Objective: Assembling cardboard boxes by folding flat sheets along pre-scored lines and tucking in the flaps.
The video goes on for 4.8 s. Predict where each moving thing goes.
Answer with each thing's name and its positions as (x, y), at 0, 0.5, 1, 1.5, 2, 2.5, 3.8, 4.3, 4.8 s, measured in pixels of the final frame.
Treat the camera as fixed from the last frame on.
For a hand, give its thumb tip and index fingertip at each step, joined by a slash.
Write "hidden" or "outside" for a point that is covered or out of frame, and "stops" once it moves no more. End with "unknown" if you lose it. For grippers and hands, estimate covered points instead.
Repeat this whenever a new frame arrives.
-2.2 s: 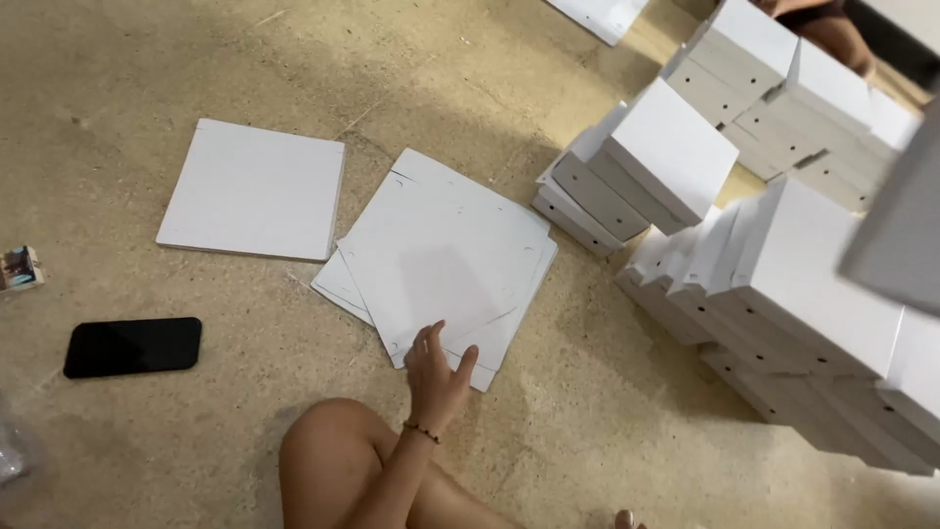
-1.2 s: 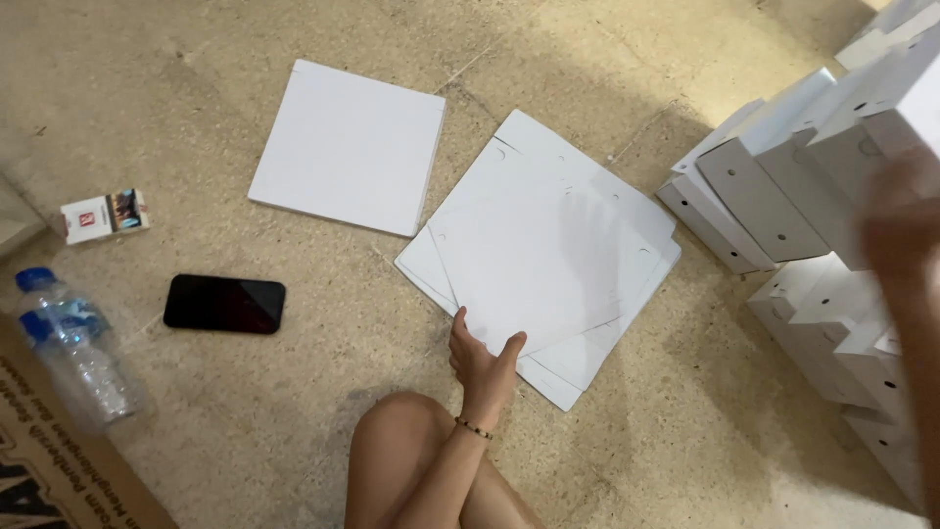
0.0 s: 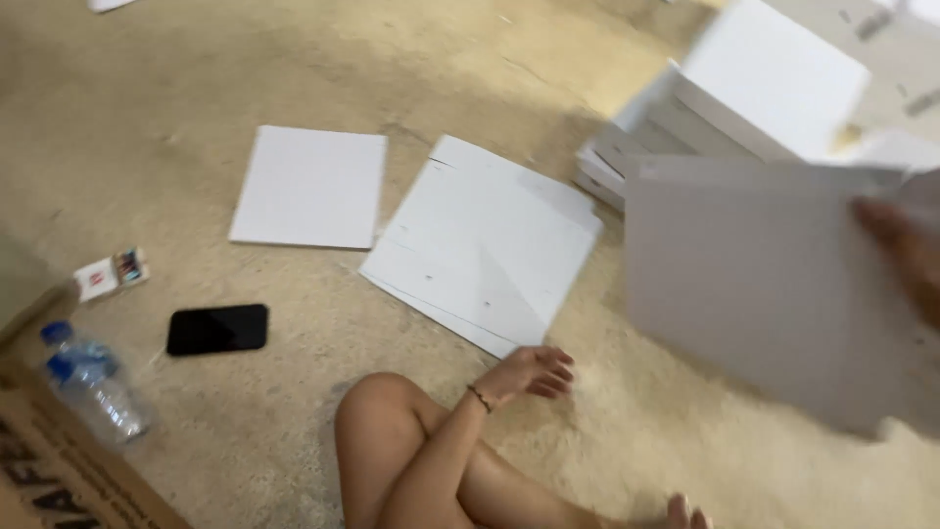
small white and grey cardboard lid sheet: (778, 287) (702, 423) (688, 402) (706, 401) (751, 386) (767, 405) (791, 402) (782, 399) (740, 392)
left hand: (563, 355)/(572, 367) (621, 424)/(588, 409) (591, 428)/(582, 419) (620, 458)/(604, 415) (668, 446)/(674, 447) (698, 473)/(705, 459) (735, 480)/(747, 451) (753, 461)/(746, 467) (725, 462)/(734, 469)
right hand: (862, 201)/(847, 227) (612, 464)/(614, 465) (640, 464)/(642, 463) (650, 450)/(660, 449) (700, 454)/(696, 461) (687, 464)/(675, 462) (704, 487)/(723, 465) (709, 476)/(720, 474) (716, 477)/(716, 468)

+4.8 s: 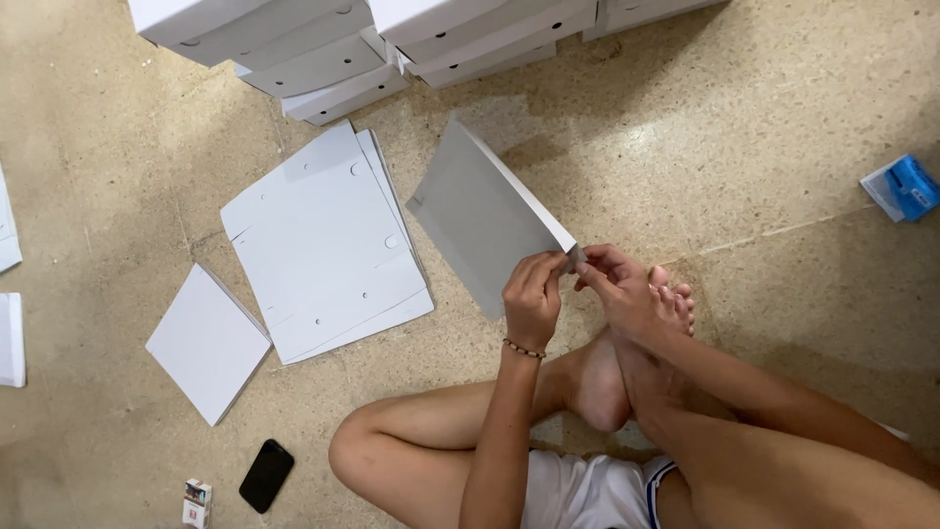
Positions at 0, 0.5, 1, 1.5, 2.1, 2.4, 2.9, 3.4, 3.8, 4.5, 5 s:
small white and grey cardboard lid sheet: (488, 213) (483, 228) (490, 229) (489, 229) (492, 230) (492, 229) (488, 219) (526, 251) (512, 243) (486, 237) (489, 231)
left hand: (556, 261)/(567, 258) (562, 266)/(570, 258) (568, 265)/(571, 257) (566, 269)/(571, 261) (578, 276)/(579, 257) (581, 263)/(585, 247) (567, 232)/(556, 220) (611, 340)/(587, 295) (570, 324)/(577, 316) (551, 302)/(553, 299) (546, 286)/(538, 280)
right hand: (579, 266)/(578, 256) (574, 267)/(574, 258) (579, 266)/(577, 259) (577, 271)/(578, 265) (583, 271)/(578, 261) (586, 284)/(578, 253) (560, 314)/(577, 229) (594, 265)/(605, 225) (579, 269)/(589, 234) (565, 275)/(566, 288) (563, 272)/(563, 273)

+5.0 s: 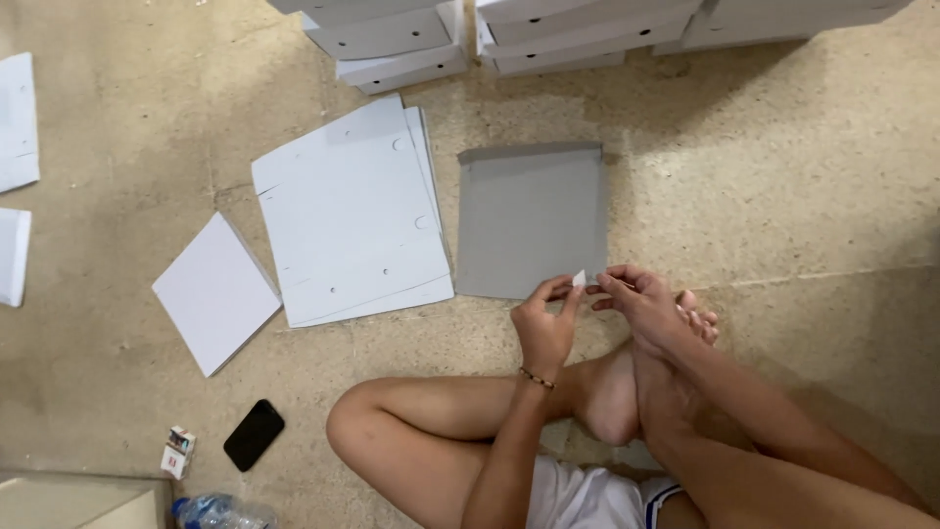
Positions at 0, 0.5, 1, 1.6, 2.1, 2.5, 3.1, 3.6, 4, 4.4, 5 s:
small white and grey cardboard lid sheet: (532, 223) (533, 216) (530, 223) (512, 234) (508, 238) (534, 252) (539, 258) (524, 221) (531, 213) (534, 215) (530, 222)
left hand: (581, 286)/(574, 280) (592, 281)/(587, 274) (602, 285)/(594, 278) (602, 273)/(593, 266) (590, 267)/(584, 268) (623, 306)/(603, 273) (544, 344)/(542, 341) (589, 276)/(575, 258) (599, 278)/(582, 253) (591, 276)/(593, 260) (592, 280)/(593, 278)
right hand: (598, 276)/(596, 278) (601, 280)/(598, 278) (604, 283)/(601, 281) (597, 301)/(590, 289) (597, 309)/(590, 283) (618, 283)/(643, 235) (612, 276)/(640, 238) (596, 315)/(595, 269) (608, 294)/(609, 281) (609, 287)/(609, 276) (612, 286)/(612, 279)

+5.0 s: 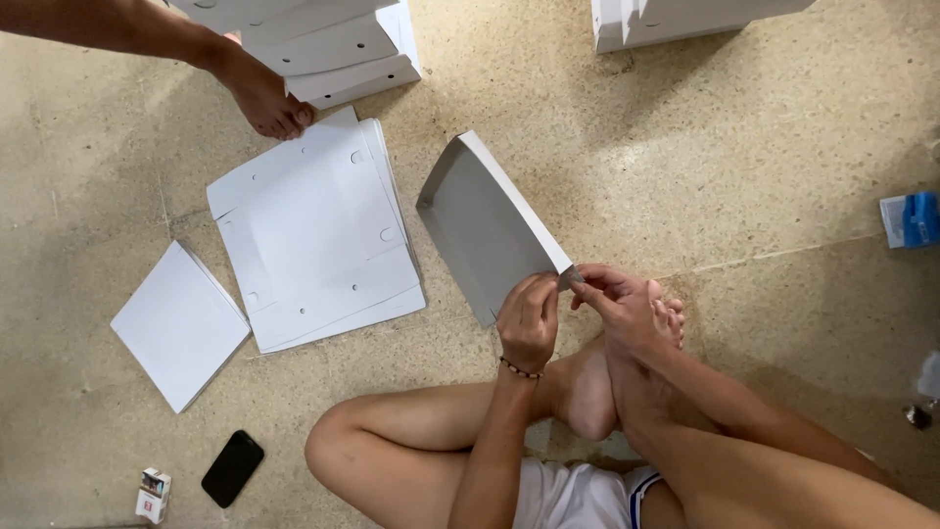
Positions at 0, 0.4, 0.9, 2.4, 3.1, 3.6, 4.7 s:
small white and grey cardboard lid sheet: (489, 228) (487, 239) (486, 253) (498, 250) (505, 214) (495, 217) (496, 220)
left hand: (554, 281)/(554, 279) (565, 280)/(569, 278) (581, 289)/(582, 281) (492, 347)/(494, 347) (551, 302)/(547, 292) (534, 301)/(530, 302) (551, 299)/(546, 292)
right hand: (575, 284)/(575, 277) (576, 277)/(576, 268) (588, 274)/(579, 272) (592, 257)/(599, 251) (559, 288)/(560, 291) (569, 284)/(564, 285) (558, 291)/(559, 295)

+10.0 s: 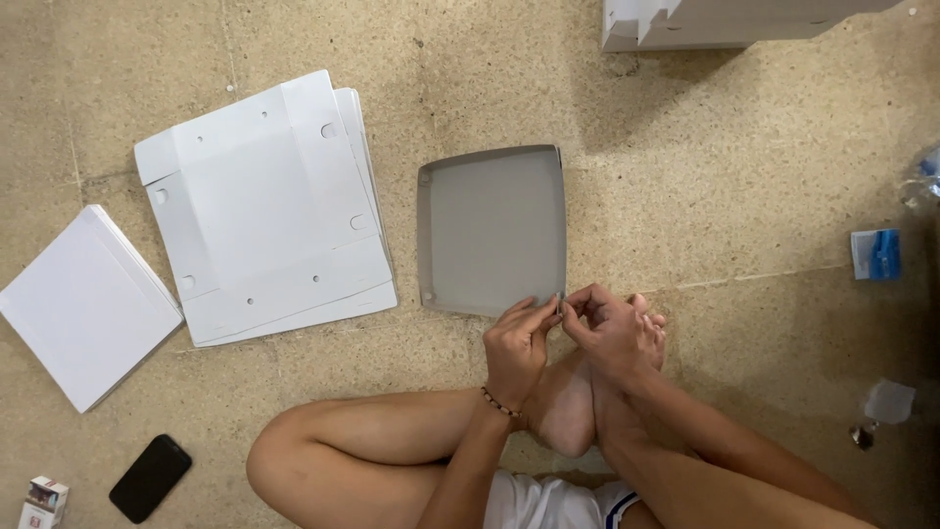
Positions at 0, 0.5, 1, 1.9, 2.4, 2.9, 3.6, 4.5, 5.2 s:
small white and grey cardboard lid sheet: (492, 231) (481, 235) (473, 255) (464, 283) (425, 306) (445, 282) (443, 266) (628, 198) hidden
left hand: (549, 309)/(559, 295) (549, 309)/(558, 295) (549, 321)/(545, 305) (491, 378)/(504, 369) (386, 314)/(388, 343) (412, 298)/(415, 316) (415, 281)/(404, 284) (389, 276)/(392, 275) (215, 291)/(153, 317)
right hand: (555, 309)/(562, 312) (554, 304)/(557, 308) (550, 338)/(548, 328) (569, 314)/(569, 343) (606, 224)/(607, 203) (456, 226)/(498, 207) (466, 221)/(498, 183) (646, 107)/(645, 108) (251, 143)/(272, 74)

